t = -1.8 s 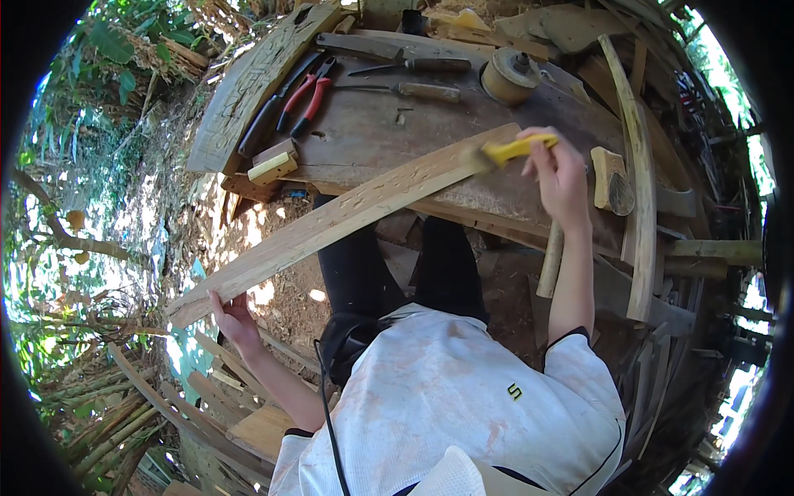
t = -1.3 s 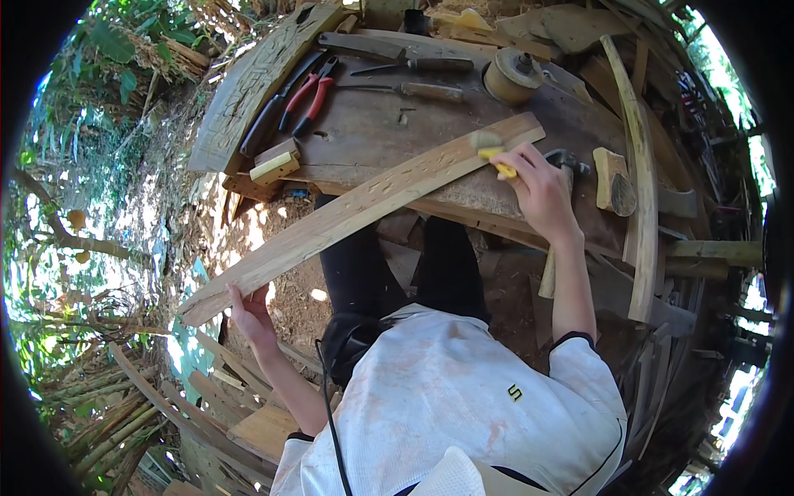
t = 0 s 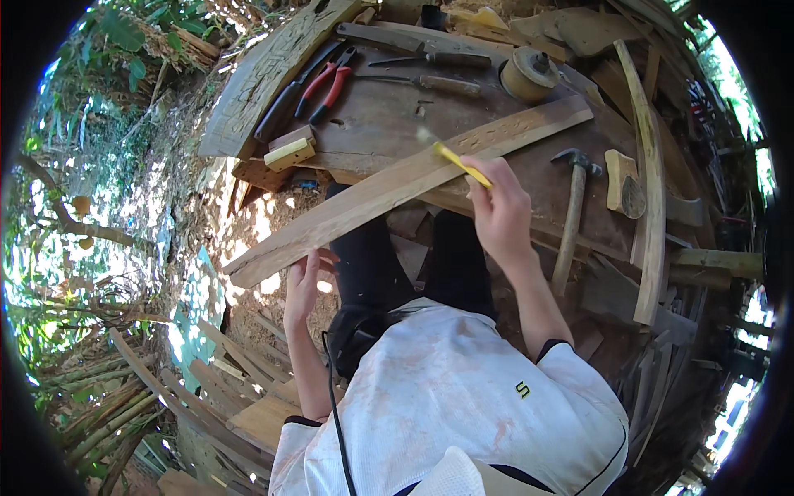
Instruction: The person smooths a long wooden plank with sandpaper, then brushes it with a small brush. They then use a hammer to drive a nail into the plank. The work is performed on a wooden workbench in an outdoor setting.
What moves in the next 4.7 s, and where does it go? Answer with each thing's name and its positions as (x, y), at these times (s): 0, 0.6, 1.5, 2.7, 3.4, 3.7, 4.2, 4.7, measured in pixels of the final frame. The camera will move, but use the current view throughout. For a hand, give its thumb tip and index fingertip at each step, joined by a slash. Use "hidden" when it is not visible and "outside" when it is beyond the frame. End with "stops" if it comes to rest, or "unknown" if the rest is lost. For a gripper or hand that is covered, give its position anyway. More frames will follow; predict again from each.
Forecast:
long wooden plank: (403, 181) (404, 180) (421, 172) (435, 164) (437, 166) (445, 167) (434, 166) (424, 175)
yellow-handled brush: (455, 160) (296, 245) (393, 218) (424, 212) (458, 195) (475, 178) (497, 160) (501, 153)
left hand: (310, 249)/(327, 252) (317, 272)/(299, 256) (327, 269)/(313, 258) (324, 259)/(310, 246) (320, 255)/(305, 234) (351, 268)/(347, 260) (328, 243)/(317, 204) (306, 259)/(300, 224)
right hand: (460, 192)/(457, 174) (324, 281)/(301, 271) (419, 221)/(407, 205) (452, 204)/(442, 198) (488, 185)/(475, 180) (503, 176)/(491, 172) (515, 167)/(509, 165) (514, 162)/(508, 161)

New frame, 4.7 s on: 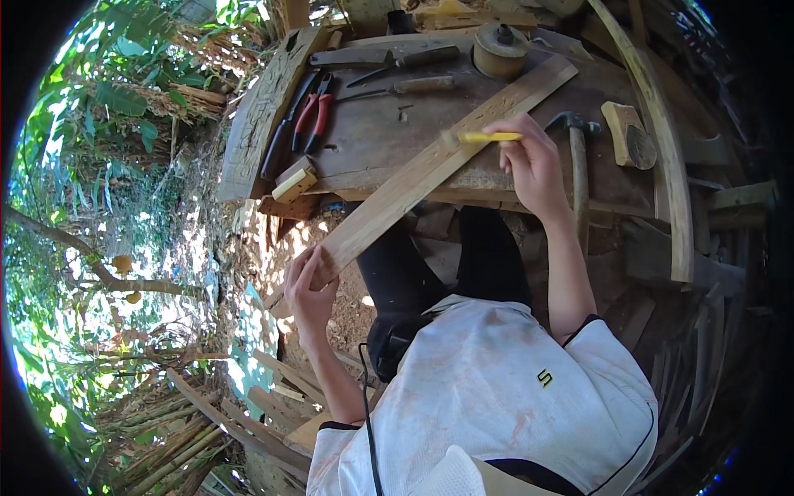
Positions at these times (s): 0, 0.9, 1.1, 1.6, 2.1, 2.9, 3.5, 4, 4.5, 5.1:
long wooden plank: (417, 177) (404, 206) (403, 198) (401, 198) (398, 200) (400, 198) (406, 201) (412, 211) (419, 203) (430, 198)
yellow-handled brush: (479, 138) (507, 144) (519, 134) (531, 170) (546, 172) (542, 156) (558, 128) (503, 127) (547, 85) (546, 86)
left hand: (332, 277)/(318, 247) (301, 321)/(285, 297) (297, 321)/(282, 299) (297, 319)/(282, 298) (297, 320)/(283, 298) (296, 322)/(283, 299) (308, 344)/(301, 333) (318, 334)/(311, 336) (324, 321)/(314, 327) (333, 315)/(325, 316)
right hand: (494, 142)/(489, 143) (526, 135)/(517, 131) (531, 142)/(524, 138) (544, 151)/(532, 155) (552, 150)/(547, 158) (550, 144)/(547, 151) (569, 115)/(562, 122) (532, 111)/(527, 109) (553, 86)/(551, 85) (552, 86)/(546, 80)

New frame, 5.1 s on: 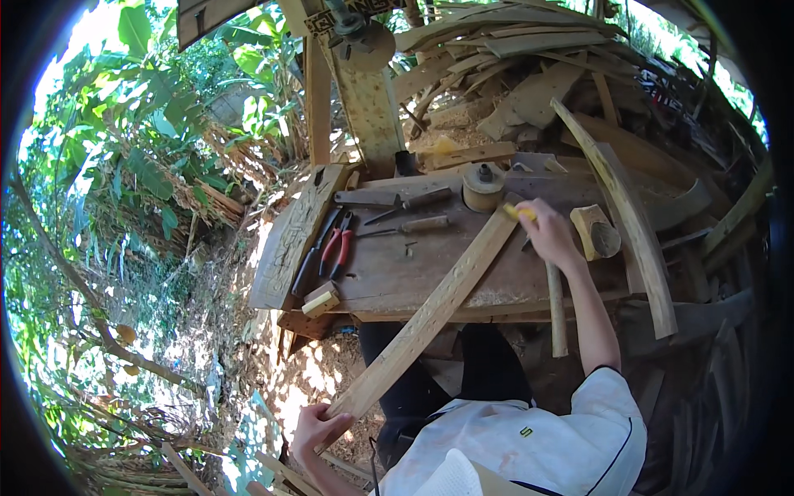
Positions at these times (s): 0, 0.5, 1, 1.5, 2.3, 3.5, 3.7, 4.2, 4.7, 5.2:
long wooden plank: (432, 317) (448, 297) (449, 294) (441, 307) (461, 280) (453, 291) (450, 292) (444, 295) (439, 299) (431, 304)
yellow-handled brush: (519, 212) (511, 215) (481, 272) (495, 261) (405, 366) (388, 395) (393, 389) (418, 352) (420, 346) (428, 341)
left hand: (347, 417)/(338, 418) (373, 392)/(359, 390) (365, 392)/(346, 379) (312, 398)/(325, 409) (310, 372)/(342, 356) (316, 398)/(349, 386) (329, 390)/(362, 385) (347, 384)/(360, 389) (328, 388)/(342, 391) (312, 396)/(326, 400)
right hand: (522, 211)/(519, 206) (520, 225)/(516, 216) (498, 268)/(491, 262) (495, 282)/(487, 271) (430, 369)/(415, 363) (407, 398)/(392, 387) (418, 387)/(405, 376) (438, 356)/(428, 349) (440, 345)/(433, 339) (447, 339)/(440, 334)

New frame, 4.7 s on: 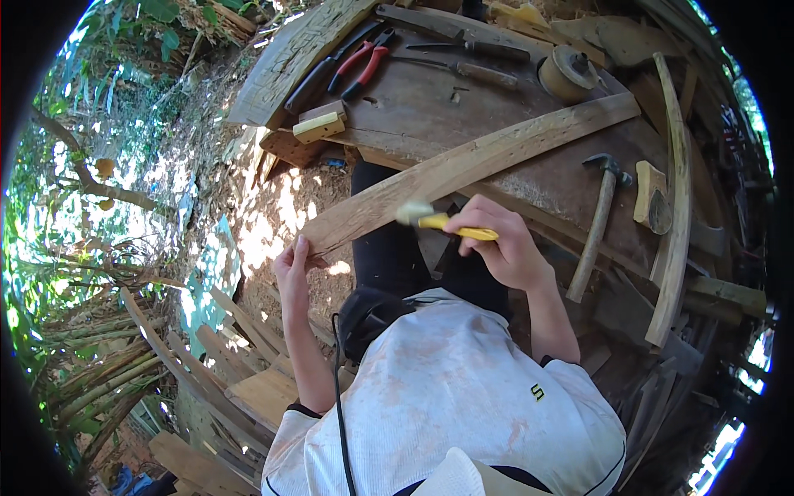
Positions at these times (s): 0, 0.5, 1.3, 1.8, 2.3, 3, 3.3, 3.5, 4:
long wooden plank: (465, 166) (452, 168) (438, 172) (424, 179) (413, 184) (403, 187) stops
yellow-handled brush: (440, 222) (453, 220) (478, 193) (483, 184) (491, 178) (520, 152) (525, 161) (532, 129) (556, 133)
left hand: (300, 236)/(316, 242) (279, 243)/(294, 248) (268, 246)/(282, 255) (249, 257)/(264, 263) (230, 269)/(240, 272) (219, 279)/(226, 276) (214, 278)/(224, 279) stops
right hand: (466, 231)/(459, 219) (479, 228)/(470, 217) (493, 202)/(487, 191) (496, 196)/(489, 184) (501, 198)/(495, 182) (526, 171)/(521, 159) (531, 162)/(525, 152) (539, 152)/(533, 140) (560, 132)/(553, 127)

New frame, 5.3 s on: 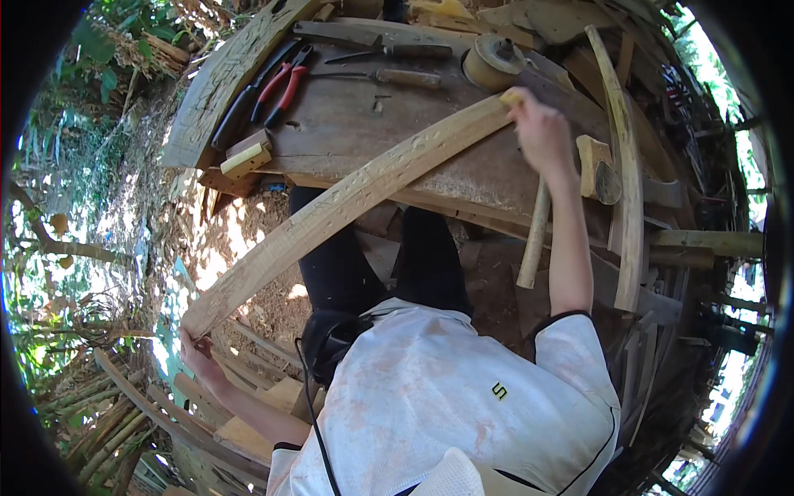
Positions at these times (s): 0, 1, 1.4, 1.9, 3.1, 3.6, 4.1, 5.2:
long wooden plank: (347, 200) (416, 171) (420, 167) (417, 168) (366, 189) (355, 198) (350, 201) (358, 188)
yellow-handled brush: (510, 99) (403, 200) (357, 257) (348, 262) (435, 172) (461, 163) (467, 131) (452, 228)
left hand: (178, 330)/(188, 329) (292, 274)/(305, 283) (306, 264)/(321, 274) (294, 264)/(311, 274) (206, 298)/(222, 303) (188, 314)/(200, 314) (186, 320)/(197, 318) (179, 302)/(192, 305)
right hand: (505, 103)/(500, 97) (422, 195)/(416, 173) (379, 259)/(366, 241) (375, 266)/(359, 257) (436, 176)/(433, 165) (457, 152)/(459, 142) (484, 122)/(479, 124) (465, 241)/(463, 229)

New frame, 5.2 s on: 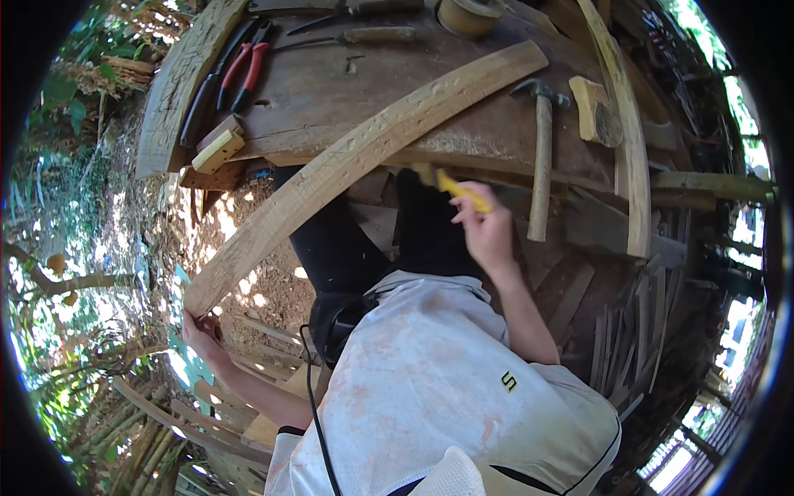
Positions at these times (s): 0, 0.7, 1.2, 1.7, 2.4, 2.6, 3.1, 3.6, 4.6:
long wooden plank: (347, 159) (348, 153) (347, 147) (345, 146) (348, 144) (345, 147) (349, 134) (348, 132) (358, 115)
yellow-handled brush: (453, 187) (567, 230) (553, 229) (546, 215) (571, 240) (488, 217) (538, 75) (534, 69) (492, 104)
left hand: (181, 310)/(195, 310) (175, 303)/(187, 298) (176, 302)/(188, 297) (176, 303)/(187, 299) (173, 294)/(186, 289) (172, 295)/(185, 290) (181, 301)/(197, 299) (184, 285)/(200, 280) (175, 279)/(186, 260)
right hand: (469, 200)/(465, 187) (573, 241)/(572, 233) (573, 238)/(566, 232) (560, 227)/(553, 221) (578, 251)/(573, 242) (518, 237)/(510, 223) (528, 85)/(532, 75) (529, 83)/(542, 66) (497, 108)/(506, 94)

